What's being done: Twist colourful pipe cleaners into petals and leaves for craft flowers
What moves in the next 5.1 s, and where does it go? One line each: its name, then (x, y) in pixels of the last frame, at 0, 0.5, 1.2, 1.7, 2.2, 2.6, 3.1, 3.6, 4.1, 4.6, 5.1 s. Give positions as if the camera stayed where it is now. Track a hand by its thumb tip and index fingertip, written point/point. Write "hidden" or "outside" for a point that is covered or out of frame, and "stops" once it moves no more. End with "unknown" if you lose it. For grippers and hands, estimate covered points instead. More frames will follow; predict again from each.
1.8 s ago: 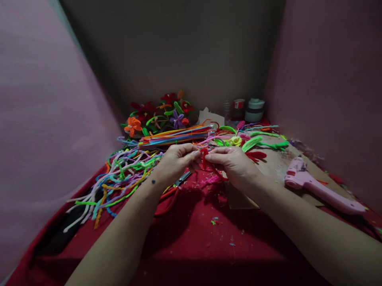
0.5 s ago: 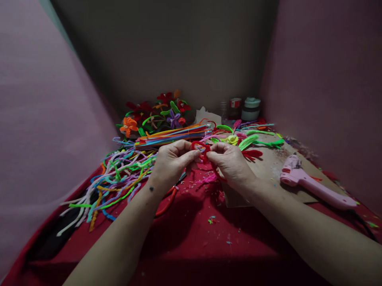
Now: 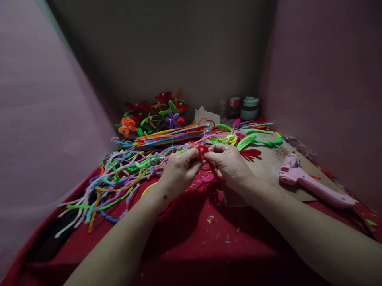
red pipe cleaner petal: (203, 152) (202, 151) (210, 155) (214, 150) (210, 154) (207, 152) (197, 146) (197, 147) (196, 144) (199, 146) (200, 146)
left hand: (204, 161)/(201, 165) (205, 156)/(200, 161) (212, 168)/(209, 162) (221, 169)/(219, 169) (215, 176)/(209, 177) (206, 159)/(202, 159) (198, 152)/(193, 154) (196, 152)/(192, 152) (199, 153)/(193, 153) (205, 156)/(198, 155) (205, 157)/(199, 152)
right hand: (205, 156)/(209, 158) (200, 153)/(209, 159) (207, 151)/(212, 151) (213, 143)/(219, 145) (209, 146)/(213, 150) (204, 150)/(210, 151) (198, 157)/(203, 166) (198, 162)/(207, 173) (204, 144)/(205, 147) (202, 148)/(203, 152) (204, 151)/(201, 154)

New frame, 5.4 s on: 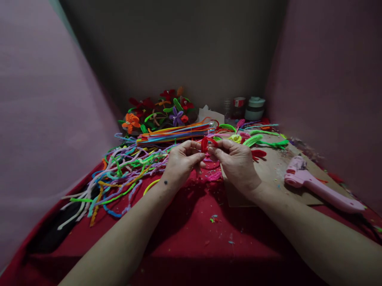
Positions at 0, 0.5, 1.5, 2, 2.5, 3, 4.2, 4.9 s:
red pipe cleaner petal: (207, 145) (207, 145) (210, 155) (210, 154) (206, 151) (203, 155) (202, 159) (200, 161)
left hand: (210, 155)/(205, 150) (211, 155)/(207, 150) (204, 163)/(201, 166) (211, 163)/(208, 166) (209, 162)/(208, 157) (204, 152)/(203, 152) (205, 152)/(200, 158) (203, 156)/(199, 160)
right hand: (211, 148)/(208, 150) (206, 150)/(207, 154) (209, 148)/(214, 153) (208, 149)/(215, 153) (204, 155)/(207, 155) (202, 158)/(206, 160) (209, 164)/(208, 170) (200, 165)/(206, 170)

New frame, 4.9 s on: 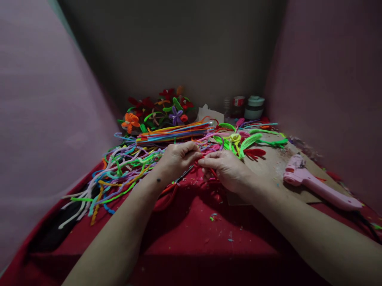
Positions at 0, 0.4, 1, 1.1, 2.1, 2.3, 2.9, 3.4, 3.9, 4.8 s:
red pipe cleaner petal: (200, 160) (202, 155) (195, 153) (193, 155) (194, 154) (195, 155) (194, 160) (196, 154) (193, 159) (198, 164)
left hand: (203, 155)/(199, 159) (203, 149)/(199, 155) (198, 146)/(193, 154) (196, 147)/(190, 155) (198, 156)/(198, 162) (198, 158)/(196, 164) (195, 159)/(197, 163) (194, 166)/(196, 165) (195, 164)/(193, 167) (200, 160)/(200, 163)
right hand: (200, 164)/(205, 169) (200, 158)/(204, 165) (191, 161)/(201, 166) (188, 162)/(198, 168) (195, 160)/(198, 162) (197, 163)/(199, 163) (192, 166)/(195, 165) (194, 161)/(201, 167) (190, 168)/(199, 171) (194, 172)/(199, 176)

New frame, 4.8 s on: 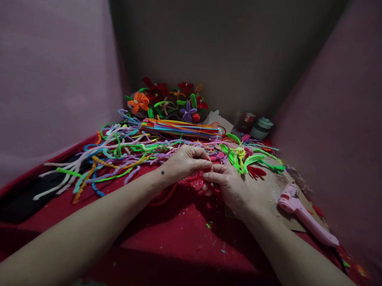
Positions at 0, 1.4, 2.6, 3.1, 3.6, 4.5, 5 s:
red pipe cleaner petal: (209, 168) (221, 158) (222, 158) (219, 161) (219, 161) (222, 158) (223, 161)
left hand: (212, 165)/(210, 168) (206, 146)/(204, 153) (212, 168)/(216, 169) (212, 168)/(208, 172) (209, 169)/(212, 167) (208, 171)/(206, 173) (215, 174)/(211, 184)
right hand: (204, 176)/(208, 180) (216, 159)/(218, 164) (216, 163)/(222, 169) (214, 164)/(213, 171) (217, 166)/(224, 170) (216, 163)/(221, 169) (219, 158)/(224, 166)

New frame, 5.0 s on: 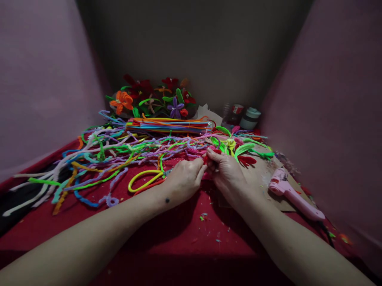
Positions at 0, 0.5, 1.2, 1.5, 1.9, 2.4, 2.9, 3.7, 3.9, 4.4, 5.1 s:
red pipe cleaner petal: (211, 153) (209, 154) (217, 148) (212, 151) (209, 128) (248, 149) (243, 153) stops
left hand: (205, 166)/(202, 177) (205, 162)/(200, 172) (202, 158)/(196, 167) (204, 161)/(200, 170) (202, 142)/(196, 146) (244, 149)/(238, 151) (234, 152)/(231, 146) (195, 130)/(189, 134) (163, 127)/(159, 131) (154, 145)/(154, 149) (156, 148)/(156, 151)
right hand: (207, 150)/(213, 157) (214, 144)/(209, 154) (210, 146)/(209, 146) (211, 144)/(208, 150) (206, 151)/(203, 163) (182, 193)/(173, 195) (182, 193)/(172, 192) (179, 192)/(182, 202) (176, 197)/(185, 206) (174, 200)/(182, 210) (175, 198)/(183, 209)

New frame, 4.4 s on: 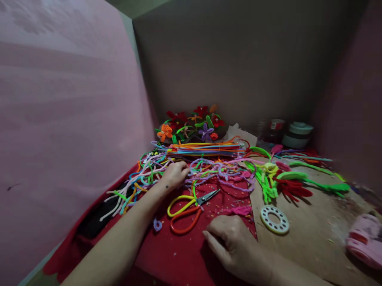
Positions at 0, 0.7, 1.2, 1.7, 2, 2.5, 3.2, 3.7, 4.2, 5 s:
long curved red pipe cleaner: (241, 140) (241, 140) (241, 140) (238, 135) (237, 135) (284, 74) (239, 163) (232, 169) (230, 164) (220, 182)
left hand: (189, 169)/(189, 172) (190, 172)/(190, 174) (206, 148)/(207, 143) (210, 157)/(210, 144) (209, 158)/(209, 145) (214, 148)/(213, 137) (241, 186)/(246, 166) (236, 174)/(237, 171) (230, 169)/(229, 165) (218, 158)/(222, 160)
right hand: (208, 233)/(216, 248) (209, 231)/(218, 247) (214, 200)/(224, 218) (244, 136)/(248, 136) (251, 140)/(253, 138) (331, 73)/(328, 73) (264, 152)/(260, 153) (256, 164)/(250, 162) (238, 185)/(235, 186) (224, 201)/(230, 208)

